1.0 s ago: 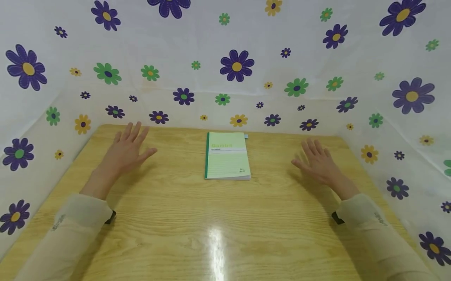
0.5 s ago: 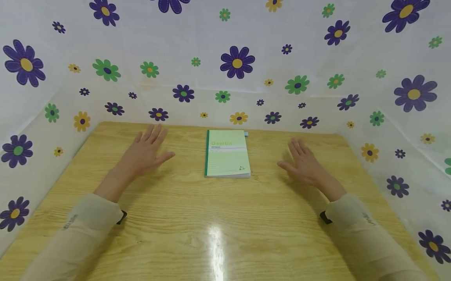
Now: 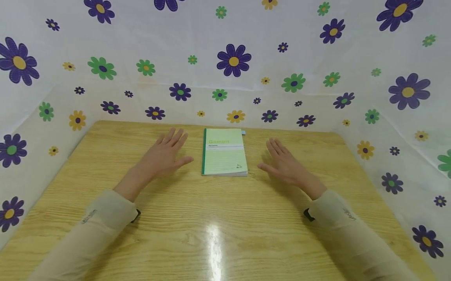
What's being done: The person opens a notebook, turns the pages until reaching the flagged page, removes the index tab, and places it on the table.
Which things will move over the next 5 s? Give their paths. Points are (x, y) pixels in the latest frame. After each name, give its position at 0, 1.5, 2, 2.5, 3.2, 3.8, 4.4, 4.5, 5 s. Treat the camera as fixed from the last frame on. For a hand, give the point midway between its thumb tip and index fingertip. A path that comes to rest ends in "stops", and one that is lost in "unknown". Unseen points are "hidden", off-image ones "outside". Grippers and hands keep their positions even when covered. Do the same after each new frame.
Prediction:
light green notebook: (224, 151) (224, 152) (224, 152) (224, 156) (225, 167) (225, 176) (226, 180) stops
left hand: (192, 146) (213, 156) (213, 158) (214, 162) (213, 175) unknown

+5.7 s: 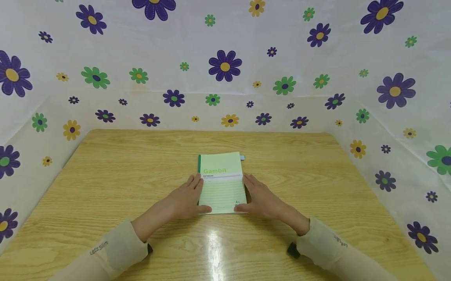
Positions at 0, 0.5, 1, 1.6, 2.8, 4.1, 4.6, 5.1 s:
light green notebook: (221, 183) (222, 183) (222, 183) (220, 182) (210, 181) (197, 181) stops
right hand: (238, 189) (240, 182) (239, 183) (229, 169) (201, 168) (231, 186) (232, 189) (234, 189)

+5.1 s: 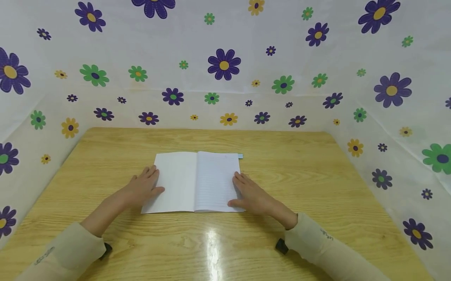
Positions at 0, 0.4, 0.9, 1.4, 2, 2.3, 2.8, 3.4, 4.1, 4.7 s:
right hand: (232, 187) (232, 187) (231, 189) (233, 192) (233, 179) (231, 175) (226, 169) (203, 174) (193, 172) (187, 173)

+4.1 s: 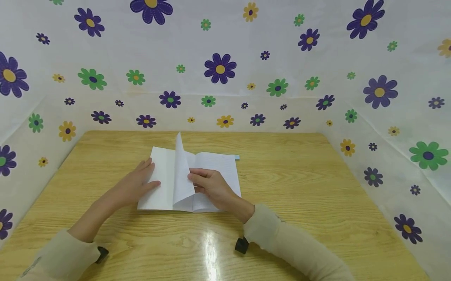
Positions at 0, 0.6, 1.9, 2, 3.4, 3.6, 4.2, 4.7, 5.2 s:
left hand: (161, 172) (153, 153) (168, 184) unknown
right hand: (191, 172) (185, 173) (221, 171) (226, 172) (228, 185) (229, 187) (230, 189) (229, 186) (230, 173)

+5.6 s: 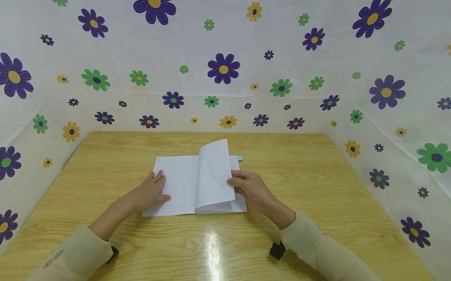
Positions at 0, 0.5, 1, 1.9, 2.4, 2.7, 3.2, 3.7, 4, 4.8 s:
right hand: (228, 176) (223, 174) (212, 173) (198, 173) (192, 176) (189, 180) (190, 183) (192, 183) (208, 177) (234, 177)

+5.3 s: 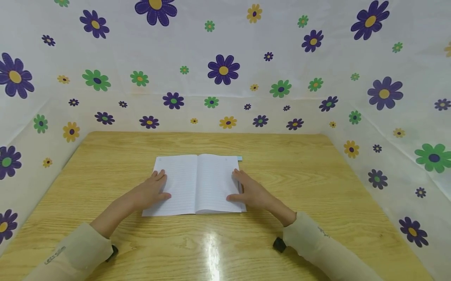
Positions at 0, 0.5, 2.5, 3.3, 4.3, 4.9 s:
right hand: (231, 183) (230, 186) (234, 172) (223, 167) (204, 167) (195, 170)

